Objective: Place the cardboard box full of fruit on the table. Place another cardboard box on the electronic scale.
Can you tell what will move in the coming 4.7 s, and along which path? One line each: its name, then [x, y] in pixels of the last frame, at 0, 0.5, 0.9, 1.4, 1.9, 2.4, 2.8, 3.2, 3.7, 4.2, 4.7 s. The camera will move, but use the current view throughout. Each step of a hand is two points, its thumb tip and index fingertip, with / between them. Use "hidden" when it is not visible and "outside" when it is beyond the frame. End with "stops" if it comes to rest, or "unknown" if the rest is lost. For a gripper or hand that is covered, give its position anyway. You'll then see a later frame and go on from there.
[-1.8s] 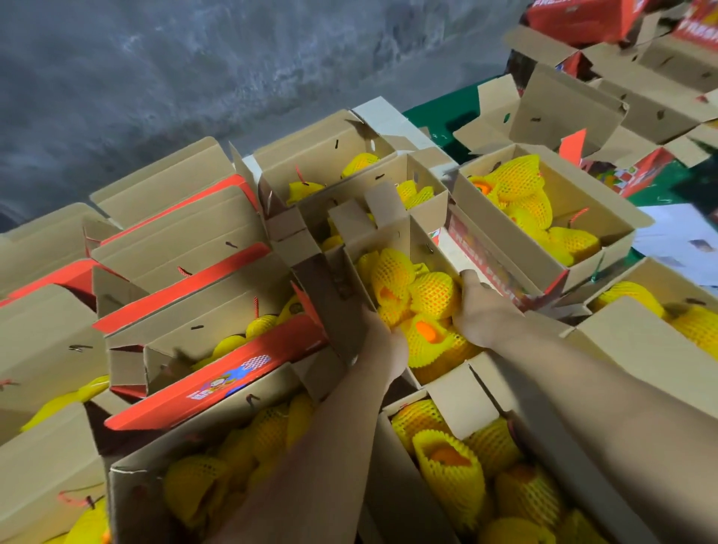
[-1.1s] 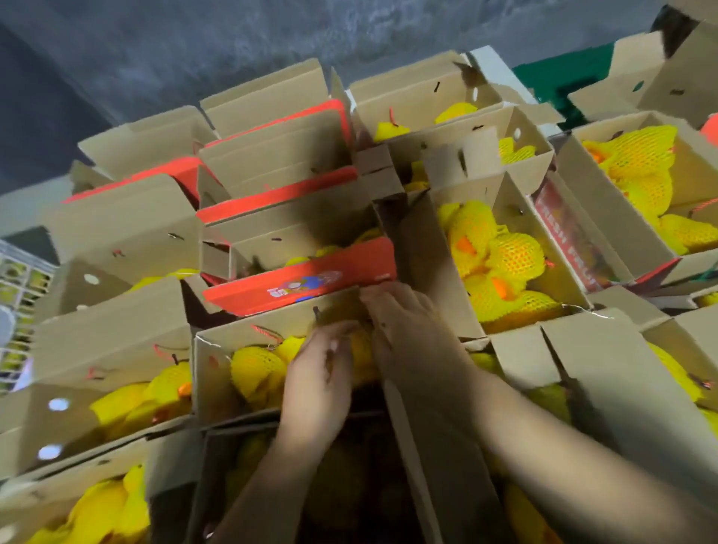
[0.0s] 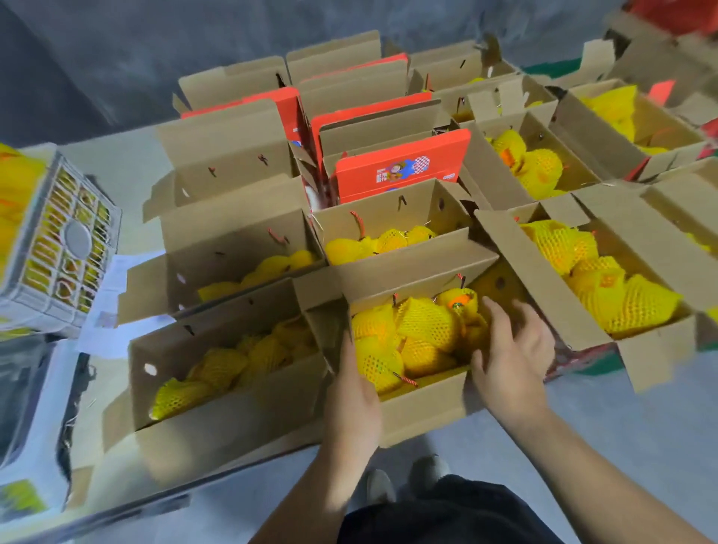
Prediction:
cardboard fruit box: [415, 348] [433, 380] [463, 429] [465, 473] outside outside outside outside outside outside outside
left hand: [359, 374]/[349, 320] [351, 396]/[340, 358] [350, 449]/[349, 414] outside/[299, 513] outside outside outside outside outside outside outside
right hand: [479, 351]/[495, 306] [509, 353]/[519, 314] [540, 380]/[526, 336] [543, 360]/[501, 315] [217, 524]/[154, 447] outside outside outside outside outside outside

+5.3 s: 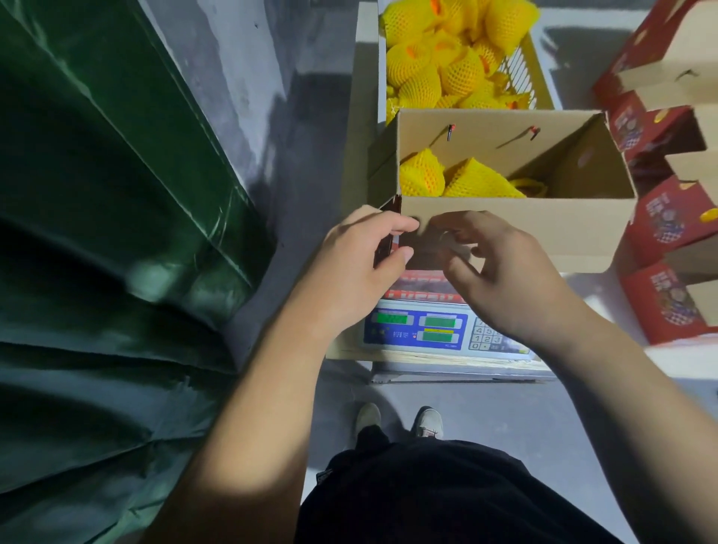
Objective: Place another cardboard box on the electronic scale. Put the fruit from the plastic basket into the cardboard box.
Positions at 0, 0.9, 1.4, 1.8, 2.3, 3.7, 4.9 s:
orange in yellow foam net: hidden hidden hidden hidden [460, 92] [474, 171] [469, 181]
orange in yellow foam net: hidden hidden hidden hidden [489, 79] [500, 121] [558, 154]
left hand: [403, 246]/[415, 221] [446, 163]/[464, 152] [491, 67]/[495, 67] [482, 88]/[476, 95] [502, 72]/[473, 42] [520, 202]/[488, 147] [467, 171]/[466, 148]
right hand: [448, 252]/[434, 219] [512, 182]/[503, 147] [511, 73]/[509, 47] [477, 127]/[469, 102] [499, 36]/[490, 57] [491, 142]/[508, 119] [475, 163]/[506, 113]

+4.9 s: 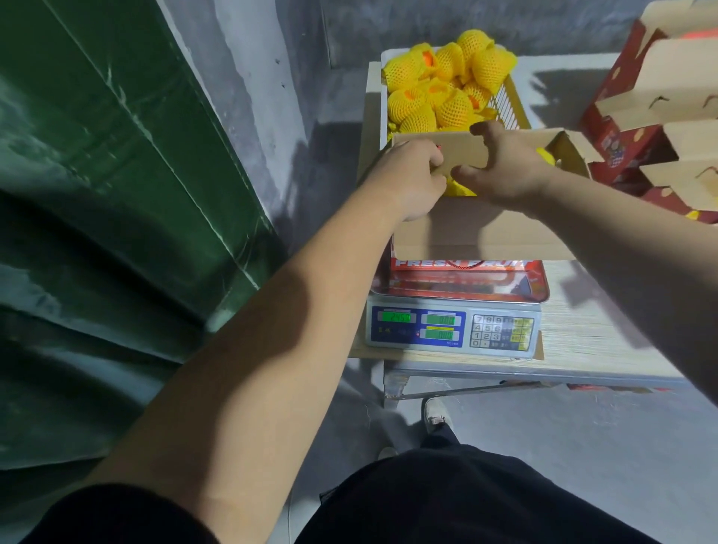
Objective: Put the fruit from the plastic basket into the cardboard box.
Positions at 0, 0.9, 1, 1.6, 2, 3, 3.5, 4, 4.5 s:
orange in yellow foam net: [418, 121] hidden hidden [421, 131] [430, 129] [482, 184] stops
orange in yellow foam net: [453, 109] [453, 109] [453, 109] [449, 116] [460, 100] [538, 159] [500, 167] [478, 124] [440, 171]
left hand: [441, 170]/[442, 155] [454, 97]/[460, 92] [455, 95]/[460, 91] [432, 136]/[414, 115] [452, 126]/[417, 114] [473, 176]/[473, 161] [468, 192]/[464, 178] [428, 175]/[425, 148] [405, 191]/[413, 171]
right hand: [452, 168]/[477, 130] [464, 105]/[460, 93] [467, 106]/[470, 90] [448, 129]/[461, 104] [456, 113]/[469, 95] [518, 148]/[532, 136] [483, 166]/[497, 144] [449, 130]/[472, 94] [448, 191]/[451, 145]

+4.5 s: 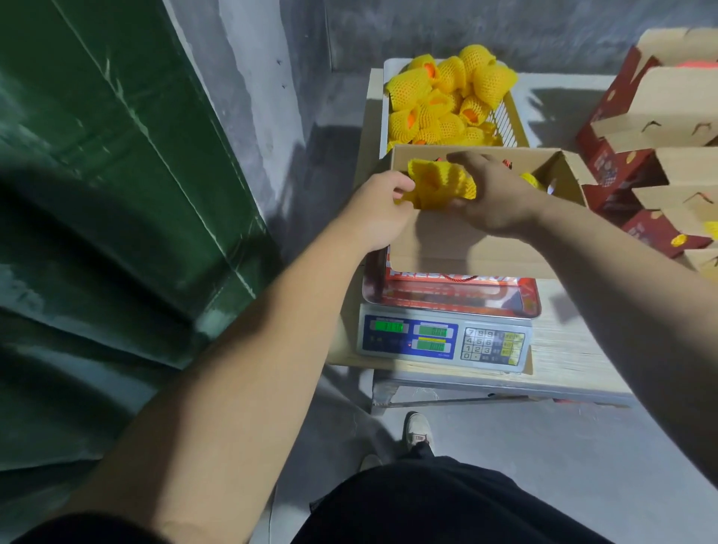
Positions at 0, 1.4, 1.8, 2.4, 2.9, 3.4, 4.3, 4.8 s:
orange in yellow foam net: [405, 123] hidden [404, 134] [424, 112] [497, 146] hidden hidden hidden
orange in yellow foam net: hidden hidden [439, 144] [491, 77] [560, 120] [494, 171] [485, 164] [466, 161]
left hand: [404, 202]/[413, 182] [434, 113]/[427, 99] [416, 155]/[414, 120] [440, 121]/[433, 91] [514, 153]/[503, 113] [463, 192]/[491, 143] [455, 158]/[457, 150] [440, 129]/[444, 121]
right hand: [448, 204]/[451, 158] [442, 141]/[442, 119] [438, 162]/[431, 141] [476, 93]/[479, 73] [546, 123]/[558, 102] [476, 169]/[489, 143] [474, 148]/[491, 141] [441, 163]/[460, 140]

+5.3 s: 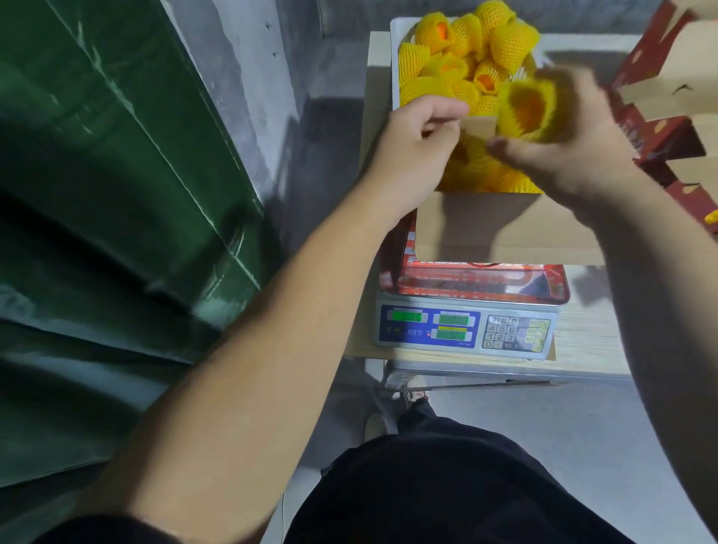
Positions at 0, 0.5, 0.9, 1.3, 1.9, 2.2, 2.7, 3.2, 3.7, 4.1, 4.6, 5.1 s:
orange in yellow foam net: [530, 112] [510, 156] [515, 157] [516, 160] [525, 153] [525, 153] [525, 153] [525, 153] [525, 153] [538, 157] [529, 168] [517, 166]
orange in yellow foam net: hidden hidden hidden hidden hidden hidden [429, 77] [455, 43] [510, 27] [593, 51] [564, 181] [573, 182]
left hand: [444, 130]/[460, 117] [434, 147]/[456, 136] [457, 153]/[474, 144] [465, 152]/[482, 145] [480, 85]/[495, 80] [462, 80]/[469, 79] [444, 85]/[446, 86] [450, 81]/[442, 74] [519, 31]/outside [567, 170]/[545, 127] [508, 179]/[526, 139] [517, 161]/[522, 145]
right hand: [488, 140]/[530, 86] [493, 168]/[519, 118] [501, 152]/[528, 99] [508, 167]/[543, 124] [511, 86]/[512, 66] [469, 78]/[466, 60] [407, 100]/[406, 79] [441, 51]/[446, 44] outside/[498, 5] [566, 39]/[587, 40] [560, 178]/[565, 188] [536, 178]/[544, 136]

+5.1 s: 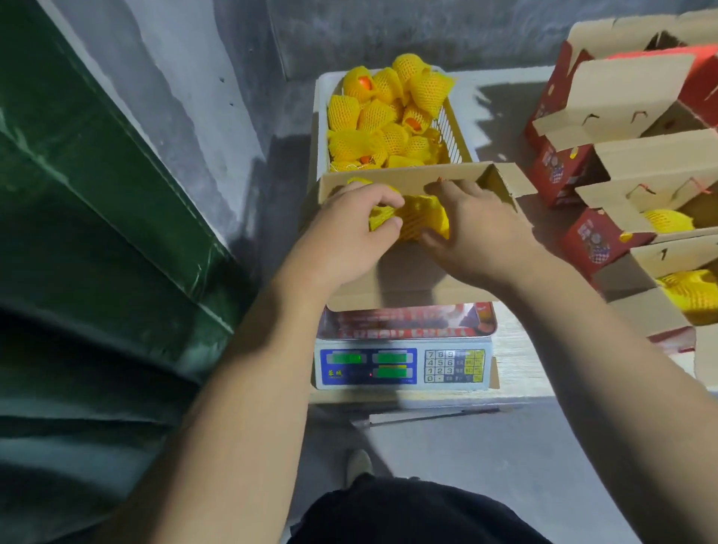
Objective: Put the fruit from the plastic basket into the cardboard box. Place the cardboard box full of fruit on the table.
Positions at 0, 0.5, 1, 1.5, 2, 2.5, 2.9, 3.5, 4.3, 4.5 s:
cardboard fruit box: [415, 241] [415, 241] [415, 241] [421, 234] [420, 256] [578, 304] outside outside outside outside
left hand: [396, 216]/[402, 200] [330, 287]/[342, 262] [332, 298]/[350, 277] [333, 197]/[332, 177] [333, 214]/[342, 219] [527, 181]/[532, 177] outside outside outside outside
right hand: [418, 229]/[427, 187] [406, 301]/[399, 248] [411, 308]/[402, 254] [472, 217]/[489, 180] [503, 212]/[497, 225] outside outside outside outside outside

